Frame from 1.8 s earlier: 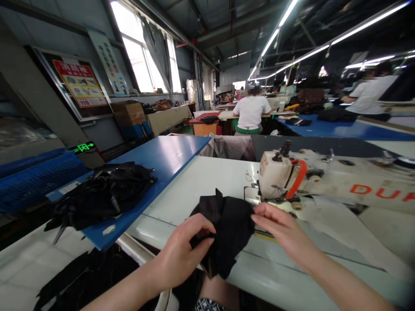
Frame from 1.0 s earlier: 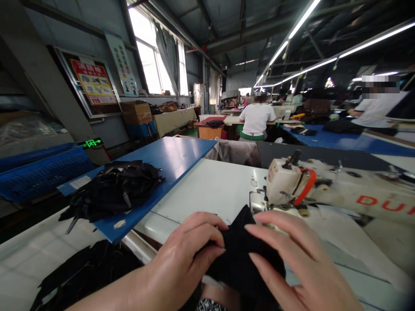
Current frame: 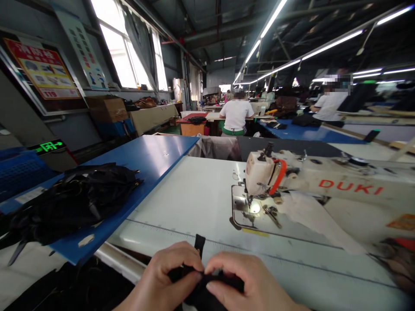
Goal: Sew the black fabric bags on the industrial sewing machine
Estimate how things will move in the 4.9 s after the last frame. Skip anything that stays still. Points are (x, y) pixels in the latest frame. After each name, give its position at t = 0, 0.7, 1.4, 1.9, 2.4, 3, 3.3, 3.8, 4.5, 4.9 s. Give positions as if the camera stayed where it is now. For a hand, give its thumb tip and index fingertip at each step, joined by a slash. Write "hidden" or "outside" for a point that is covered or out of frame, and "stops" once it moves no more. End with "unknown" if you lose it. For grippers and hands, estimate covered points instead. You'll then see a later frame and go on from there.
black fabric bag with white labels: (209, 287) (170, 237) (210, 214) (213, 212) (216, 210) (219, 205) (219, 204) (225, 207) stops
left hand: (198, 272)/(202, 277) (210, 197)/(209, 204) (246, 211)/(243, 212) (247, 208)/(247, 206) (246, 204)/(241, 202) (245, 198)/(247, 197) (246, 198)/(247, 197) (229, 203)/(228, 201) (231, 198)/(227, 197) (230, 197)/(228, 195)
right hand: (216, 286)/(205, 279) (206, 207)/(202, 214) (252, 227)/(247, 224) (252, 222)/(248, 224) (255, 222)/(252, 223) (258, 217)/(253, 218) (258, 218)/(253, 218) (260, 223)/(253, 225) (262, 225)/(254, 226) (262, 225)/(251, 223)

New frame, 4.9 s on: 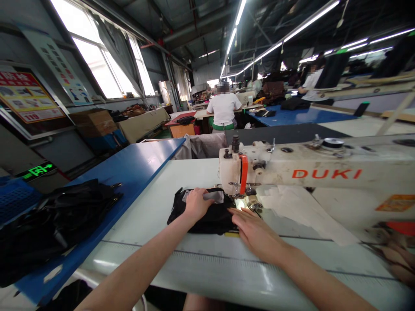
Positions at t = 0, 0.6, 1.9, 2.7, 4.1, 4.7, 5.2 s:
left hand: (212, 200)/(209, 197) (225, 198)/(227, 192) (228, 215)/(231, 213) (231, 214)/(233, 212) (232, 218)/(237, 214) stops
right hand: (243, 227)/(231, 226) (244, 231)/(232, 233) (240, 235)/(228, 229) (241, 238)/(226, 229) (250, 246)/(232, 239) (243, 217)/(236, 216) (243, 219)/(236, 217)

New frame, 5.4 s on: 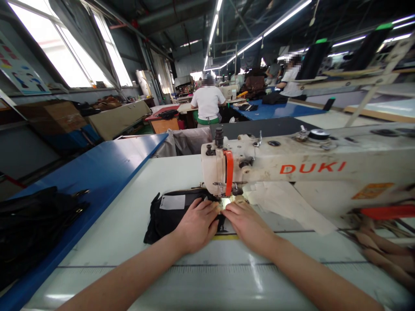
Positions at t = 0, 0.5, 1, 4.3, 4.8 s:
black fabric bag with white labels: (180, 216) (181, 215) (180, 213) outside outside
left hand: (218, 222)/(223, 211) (219, 219)/(223, 211) (219, 215)/(222, 206) outside outside
right hand: (229, 219)/(223, 218) (232, 218)/(224, 218) (233, 218)/(224, 214) outside unknown

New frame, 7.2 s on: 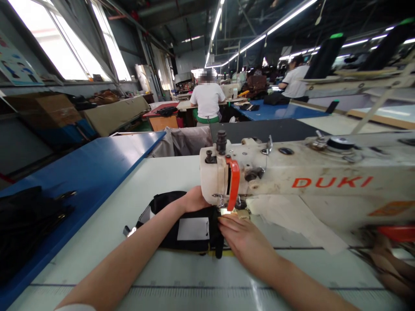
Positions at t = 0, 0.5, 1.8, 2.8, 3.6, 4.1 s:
left hand: (217, 204)/(220, 195) (211, 199)/(213, 192) (217, 242)/(225, 235) (220, 233)/(219, 230) (216, 236)/(224, 230) (213, 232)/(222, 229)
right hand: (226, 232)/(216, 229) (227, 239)/(218, 238) (232, 251)/(212, 239) (232, 253)/(216, 246) (239, 238)/(228, 239) (230, 230)/(222, 228)

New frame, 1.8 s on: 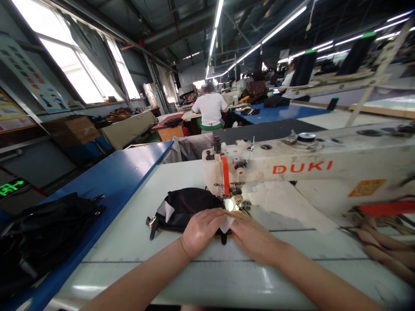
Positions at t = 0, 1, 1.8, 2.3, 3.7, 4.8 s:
black fabric bag with white labels: (191, 213) (191, 211) (190, 209) (190, 209) (189, 206) (190, 200)
left hand: (221, 223)/(227, 218) (224, 219)/(224, 218) (220, 222)/(227, 217) (218, 219)/(226, 216) (219, 217)/(224, 215) (217, 206)/(223, 206)
right hand: (233, 231)/(217, 223) (234, 233)/(221, 229) (239, 221)/(230, 223) (233, 216)/(226, 216) (233, 225)/(225, 224) (235, 219)/(224, 213)

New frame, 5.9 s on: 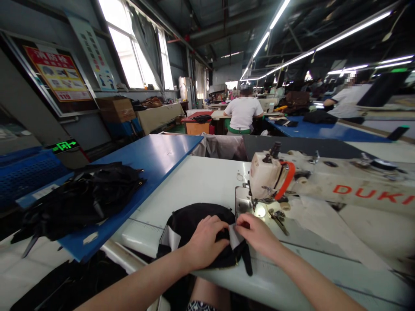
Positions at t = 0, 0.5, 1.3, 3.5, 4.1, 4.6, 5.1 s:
black fabric bag with white labels: (201, 235) (206, 250) (218, 256) hidden hidden hidden hidden
black fabric bag with gold zipper: hidden hidden hidden (99, 170) (82, 127) (176, 258) (211, 235)
left hand: (226, 243)/(231, 233) (235, 254)/(232, 250) (182, 254)/(182, 236) (104, 174)/(99, 171) (61, 128)/(64, 130) (163, 226)/(170, 226) (174, 228)/(195, 218)
right hand: (237, 226)/(240, 230) (245, 225)/(249, 232) (250, 222)/(249, 222) unknown

